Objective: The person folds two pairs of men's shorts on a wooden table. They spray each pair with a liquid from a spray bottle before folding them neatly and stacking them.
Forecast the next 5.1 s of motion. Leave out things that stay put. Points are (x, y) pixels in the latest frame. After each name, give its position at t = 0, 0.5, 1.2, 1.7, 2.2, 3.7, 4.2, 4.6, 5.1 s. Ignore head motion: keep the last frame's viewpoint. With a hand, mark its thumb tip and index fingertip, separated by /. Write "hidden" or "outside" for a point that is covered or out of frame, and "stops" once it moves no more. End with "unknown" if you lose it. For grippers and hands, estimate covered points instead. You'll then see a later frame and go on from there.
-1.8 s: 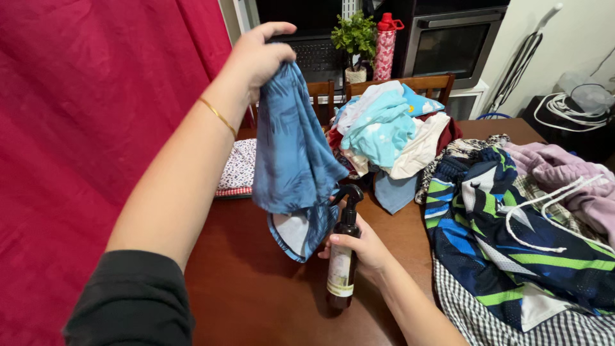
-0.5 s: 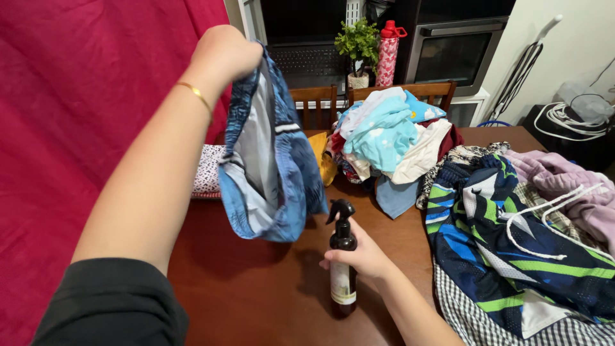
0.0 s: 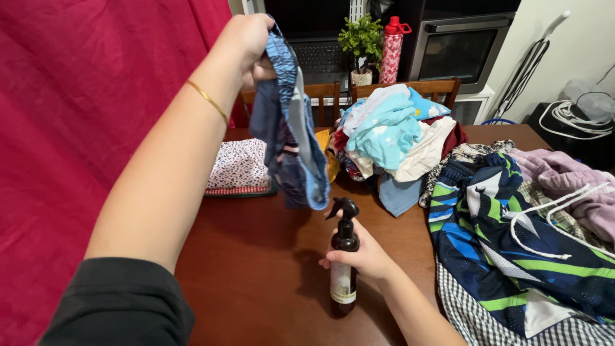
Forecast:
blue leaf-print shorts: (288, 130) (311, 149) (307, 188) (245, 216) (245, 216) (245, 216) (245, 216) (276, 237) (248, 251)
dark brown spray bottle: (343, 261) (344, 259) (321, 250) (269, 246) (151, 230) (104, 202) (110, 196) stops
left hand: (272, 17)/(277, 33) (292, 54)/(300, 77) (307, 125)/(315, 131) (306, 247)/(311, 234) (253, 244)/(238, 222) (180, 214)/(151, 212) (250, 205)/(244, 195) (289, 204)/(281, 186) (287, 200)/(292, 201)
right hand: (332, 258)/(335, 218) (335, 249)/(337, 211) (329, 245)/(333, 202) (308, 247)/(311, 201) (237, 220)/(248, 180) (231, 265)/(232, 254) (325, 201)/(327, 193) (329, 243)/(333, 200) (319, 231)/(312, 192)

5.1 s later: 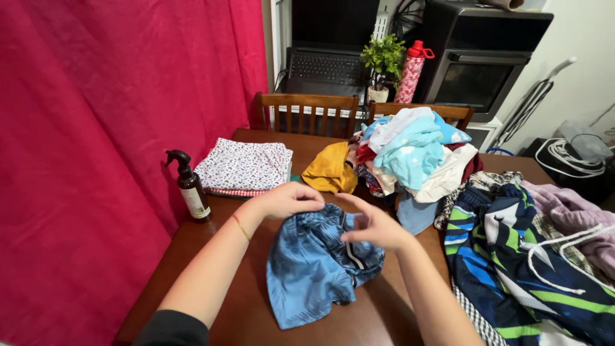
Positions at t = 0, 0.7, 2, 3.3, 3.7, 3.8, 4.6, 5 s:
blue leaf-print shorts: (317, 261) (352, 203) (337, 201) (340, 232) (351, 244) (359, 244) (358, 261) (336, 250)
left hand: (319, 208)/(321, 209) (273, 157)/(246, 152) (240, 124)/(225, 114) (334, 173)/(335, 163) (348, 189)/(336, 177) (342, 204)/(328, 189) (322, 217)/(307, 205) (318, 181)/(295, 168)
right hand: (346, 242)/(340, 202) (454, 150)/(441, 142) (479, 151)/(477, 142) (350, 163)/(352, 150) (359, 166)/(356, 148) (371, 162)/(366, 146) (402, 172)/(400, 160) (403, 179)/(405, 163)

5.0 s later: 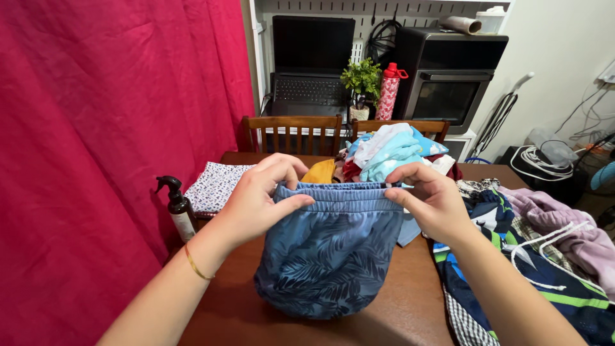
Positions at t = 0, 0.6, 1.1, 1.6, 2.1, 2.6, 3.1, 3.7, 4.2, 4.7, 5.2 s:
blue leaf-print shorts: (330, 250) (304, 255) (314, 232) (330, 218) (324, 242) (319, 231) (304, 222) (315, 272) (324, 272) (322, 269) (327, 264)
left hand: (310, 200)/(288, 189) (317, 195)/(312, 172) (254, 218)/(257, 223) (268, 240)/(280, 242) (235, 216)/(239, 199) (234, 220)/(235, 209) (239, 251)/(244, 247) (250, 301)/(245, 285) (298, 278)/(294, 266) (365, 242)/(370, 234) (373, 241)/(379, 232)
right hand: (388, 194)/(389, 179) (346, 236)/(306, 219) (378, 212)/(317, 196) (380, 205)/(337, 183) (394, 229)/(365, 193) (392, 194)/(387, 158) (384, 237)/(373, 224) (382, 291)/(385, 283) (398, 259)/(396, 254) (384, 266)/(386, 254) (382, 258)/(387, 239)

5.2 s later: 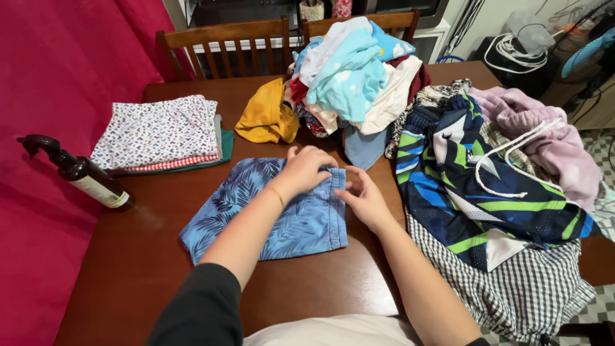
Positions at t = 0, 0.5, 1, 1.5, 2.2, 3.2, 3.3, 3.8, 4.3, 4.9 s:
blue leaf-print shorts: (274, 211) (266, 216) (279, 213) (280, 215) (266, 217) (262, 216) (265, 216) (271, 224) (281, 220) (278, 222)
left hand: (327, 176)/(334, 166) (329, 227)/(326, 200) (265, 151)/(267, 144) (266, 160)/(266, 158) (218, 265)/(224, 244) (196, 258)/(194, 250) (200, 264)/(196, 260) (232, 289)/(228, 286) (228, 252)/(215, 231) (226, 252)/(224, 240)
right hand: (338, 193)/(343, 172) (343, 215)/(338, 188) (346, 221)/(345, 183) (346, 223)/(348, 184) (287, 273)/(286, 239) (322, 254)/(315, 242) (330, 246)/(319, 233) (278, 291)/(272, 267) (273, 243)/(273, 228) (298, 268)/(277, 243)

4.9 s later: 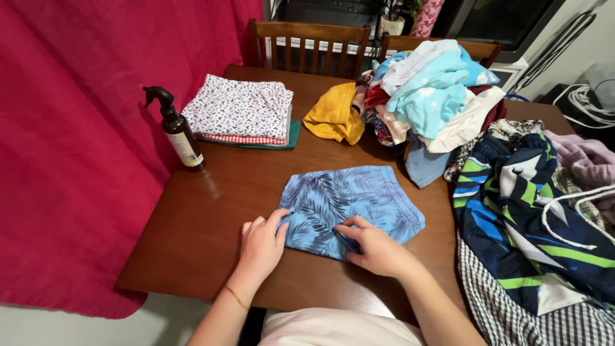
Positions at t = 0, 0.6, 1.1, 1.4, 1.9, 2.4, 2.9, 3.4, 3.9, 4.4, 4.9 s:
blue leaf-print shorts: (348, 210) (349, 212) (352, 214) (349, 212) (334, 228) (349, 225) (347, 224) (347, 226) (342, 224) stops
left hand: (288, 225)/(287, 214) (295, 228)/(291, 210) (288, 219)/(286, 201) (293, 259)/(299, 219) (267, 241)/(280, 230) (310, 202)/(306, 200) (309, 230)/(315, 199) (311, 232)/(314, 198) (316, 218)/(300, 206) (305, 215)/(294, 208) (302, 211)/(298, 189)
right hand: (352, 258)/(336, 230) (308, 276)/(310, 249) (305, 256)/(306, 248) (310, 249)/(318, 246) (353, 283)/(352, 278) (386, 222)/(383, 219) (382, 248)/(380, 208) (379, 243)/(383, 208) (346, 248)/(354, 210) (372, 224)/(389, 198) (357, 218)/(361, 202)

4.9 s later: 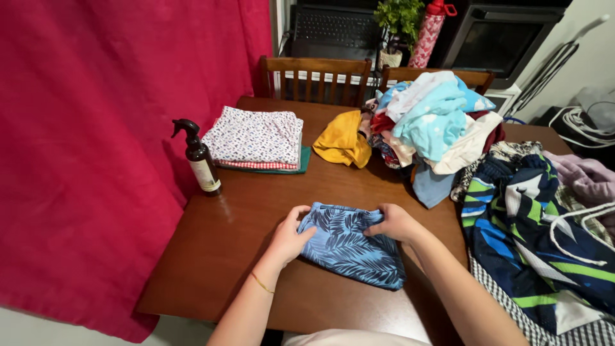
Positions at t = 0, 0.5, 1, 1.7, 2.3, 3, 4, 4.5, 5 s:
blue leaf-print shorts: (350, 244) (349, 241) (345, 240) (328, 221) (391, 220) (387, 236) (338, 221) stops
left hand: (315, 229)/(310, 208) (309, 238)/(323, 219) (305, 238)/(316, 215) (293, 227)/(301, 196) (445, 281)/(462, 239) (356, 212)/(362, 206) (296, 222)/(284, 224) (285, 244)/(279, 238) (291, 258)/(284, 253)
right hand: (367, 235)/(371, 220) (380, 240)/(386, 201) (381, 242)/(369, 229) (368, 249)/(355, 213) (413, 204)/(377, 191) (416, 206)/(378, 195) (380, 228)/(390, 232) (391, 239)/(393, 231) (392, 234)/(393, 229)

